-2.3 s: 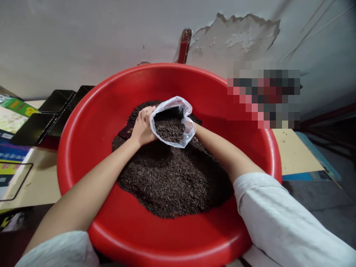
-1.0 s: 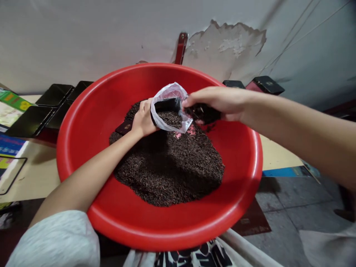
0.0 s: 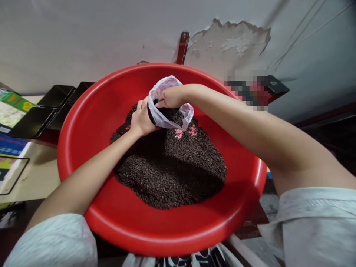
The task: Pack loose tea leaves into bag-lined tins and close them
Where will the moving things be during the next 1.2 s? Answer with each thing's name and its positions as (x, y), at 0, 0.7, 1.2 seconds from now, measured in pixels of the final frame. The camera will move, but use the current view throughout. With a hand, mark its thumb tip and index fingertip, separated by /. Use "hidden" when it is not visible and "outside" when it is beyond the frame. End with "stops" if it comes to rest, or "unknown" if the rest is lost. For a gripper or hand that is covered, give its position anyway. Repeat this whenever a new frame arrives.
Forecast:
dark tin lined with a clear plastic bag: (167, 110) (157, 104) (152, 101)
right hand: (155, 109)/(164, 111) (163, 125)/(165, 119) (159, 97)/(162, 104)

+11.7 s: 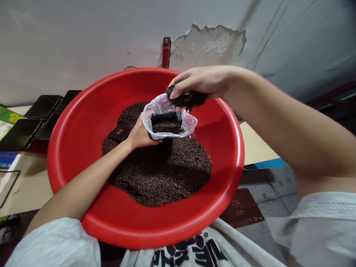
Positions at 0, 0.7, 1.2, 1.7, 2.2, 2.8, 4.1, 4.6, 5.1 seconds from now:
dark tin lined with a clear plastic bag: (167, 123) (168, 124) (169, 123) (170, 122) (170, 123) (168, 125) (171, 127) (171, 129) (164, 120)
handful of dark tea leaves: hidden hidden hidden hidden (205, 143) (168, 107) hidden hidden hidden
left hand: (162, 140)/(161, 110) (162, 142)/(159, 114) (163, 142)/(160, 114) (164, 142)/(159, 113) (163, 142)/(159, 113) (163, 141)/(161, 112) (163, 142)/(160, 117) (164, 146)/(161, 118) (161, 141)/(155, 121)
right hand: (171, 95)/(170, 100) (198, 98)/(197, 104) unknown

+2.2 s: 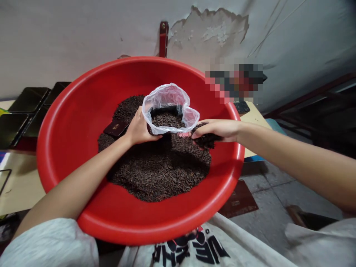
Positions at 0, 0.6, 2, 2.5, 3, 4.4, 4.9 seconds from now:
dark tin lined with a clear plastic bag: (167, 116) (166, 119) (169, 121) (168, 123) (161, 114) (159, 110) (160, 111)
handful of dark tea leaves: (205, 137) (165, 99) hidden hidden hidden hidden hidden
handful of dark tea leaves: hidden hidden hidden hidden hidden (201, 126) (206, 73)
left hand: (161, 137)/(156, 107) (160, 136)/(157, 106) (161, 137)/(157, 111) (161, 141)/(158, 112) (158, 136)/(152, 115) (158, 133)/(148, 110) (158, 133)/(147, 109)
right hand: (191, 139)/(189, 137) (160, 111)/(158, 102) (161, 126)/(159, 127) (207, 100)/(211, 106) (168, 148)/(176, 137) (197, 117)/(198, 119) (195, 64)/(198, 68)

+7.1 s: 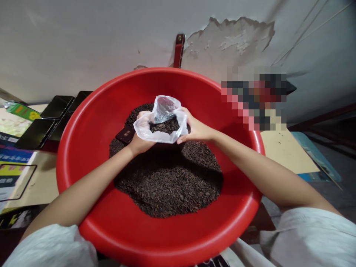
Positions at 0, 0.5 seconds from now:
left hand: (170, 133)/(157, 121) (157, 142)/(158, 127)

